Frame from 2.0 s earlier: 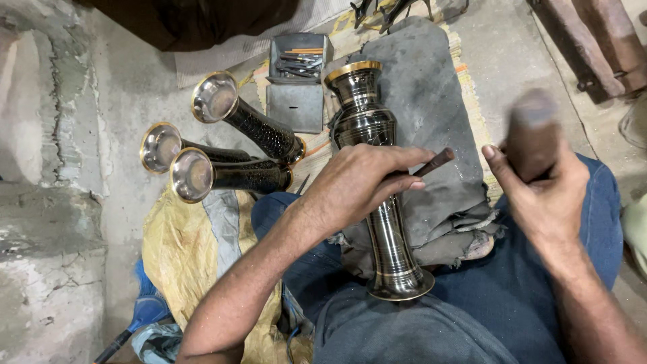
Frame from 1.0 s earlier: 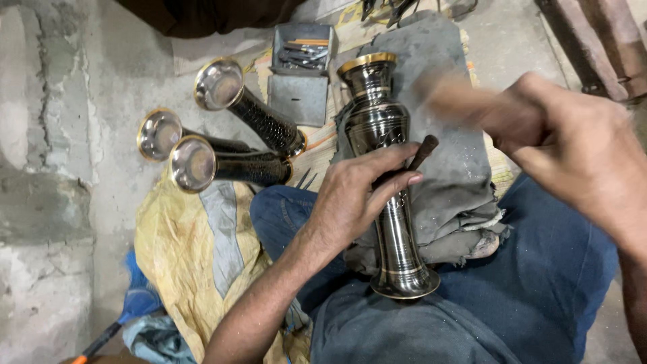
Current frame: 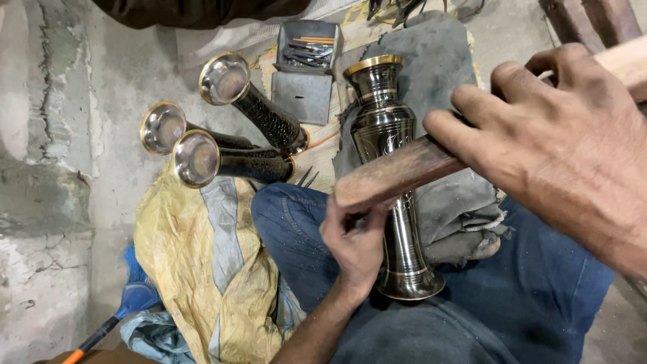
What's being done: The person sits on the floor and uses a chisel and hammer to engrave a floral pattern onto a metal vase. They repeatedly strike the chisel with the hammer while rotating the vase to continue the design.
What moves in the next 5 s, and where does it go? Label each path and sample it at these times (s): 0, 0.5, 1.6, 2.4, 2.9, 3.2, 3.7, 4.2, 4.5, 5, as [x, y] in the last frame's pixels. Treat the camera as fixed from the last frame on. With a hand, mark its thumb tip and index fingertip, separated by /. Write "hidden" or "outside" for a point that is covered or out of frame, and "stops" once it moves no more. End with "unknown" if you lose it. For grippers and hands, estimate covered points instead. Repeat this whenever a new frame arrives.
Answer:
wooden block mallet: [480, 136] [462, 131] [498, 146] [527, 187] [551, 135] [510, 144] [483, 132] [470, 113] [455, 109] [467, 113]
metal engraving chisel: hidden hidden [417, 169] [436, 192] [426, 182] [418, 177] [386, 179] [373, 183] [365, 185] [381, 172]
left hand: [387, 199]/[363, 186] [383, 196]/[365, 192] [419, 186]/[412, 155] [429, 210]/[450, 183] [421, 202]/[430, 172] [415, 199]/[419, 169] [403, 193]/[396, 170] [385, 194]/[372, 184] [386, 187]/[371, 187] [395, 187]/[378, 176]
right hand: [481, 132]/[454, 107] [462, 136]/[435, 103] [510, 161]/[516, 135] [516, 168]/[531, 172] [509, 159]/[531, 145] [507, 164]/[523, 142] [495, 137]/[500, 116] [456, 125]/[434, 99] [433, 130]/[419, 89] [473, 129]/[482, 99]

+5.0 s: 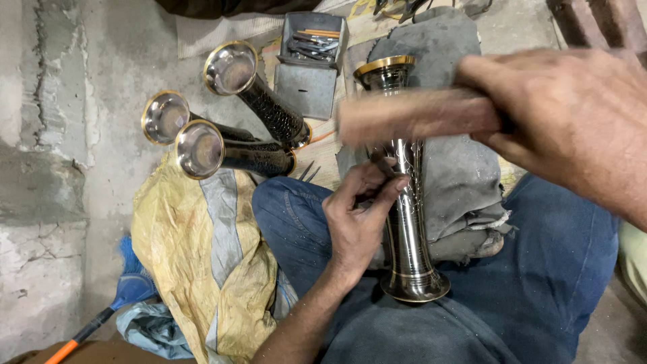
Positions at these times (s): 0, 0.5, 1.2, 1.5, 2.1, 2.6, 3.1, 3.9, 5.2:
wooden block mallet: [475, 111] [498, 125] [551, 161] [562, 182] [558, 175] [517, 156] [513, 129] [467, 87] [544, 123]
metal engraving chisel: [386, 168] [398, 169] [431, 178] [440, 194] [443, 192] [416, 175] [408, 172] [374, 181] [427, 166]
left hand: [400, 183]/[383, 172] [406, 184]/[394, 162] [422, 198]/[438, 168] [424, 208]/[448, 185] [429, 206]/[453, 188] [414, 194]/[422, 163] [404, 189]/[403, 161] [382, 178]/[367, 174] [420, 188]/[424, 155]
right hand: [481, 127]/[491, 97] [505, 133]/[510, 104] [519, 166]/[545, 155] [530, 166]/[557, 163] [523, 159]/[544, 160] [521, 161]/[533, 139] [501, 142]/[512, 112] [440, 100]/[425, 64] [522, 153]/[531, 126]

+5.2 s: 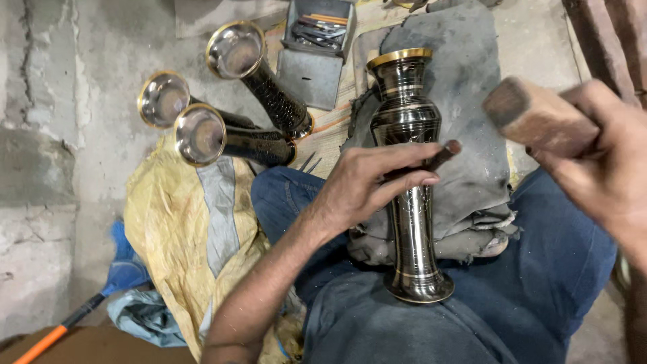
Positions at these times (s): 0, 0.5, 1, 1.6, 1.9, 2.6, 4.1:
wooden block mallet: [556, 123] [569, 153] [544, 197] [536, 163] [532, 136] [489, 84] [519, 142]
metal engraving chisel: [435, 162] [435, 170] [443, 202] [426, 176] [413, 162] [375, 170] [430, 159]
left hand: [426, 184]/[432, 151] [424, 191]/[444, 165] [422, 207]/[454, 193] [418, 194]/[435, 169] [401, 184]/[405, 153] [383, 168]/[367, 169] [429, 181]/[437, 147]
right hand: [531, 153]/[543, 125] [543, 156]/[571, 149] [547, 158]/[568, 165] [535, 157]/[552, 142] [519, 151]/[538, 125] [471, 96]/[461, 63] [533, 146]/[550, 129]

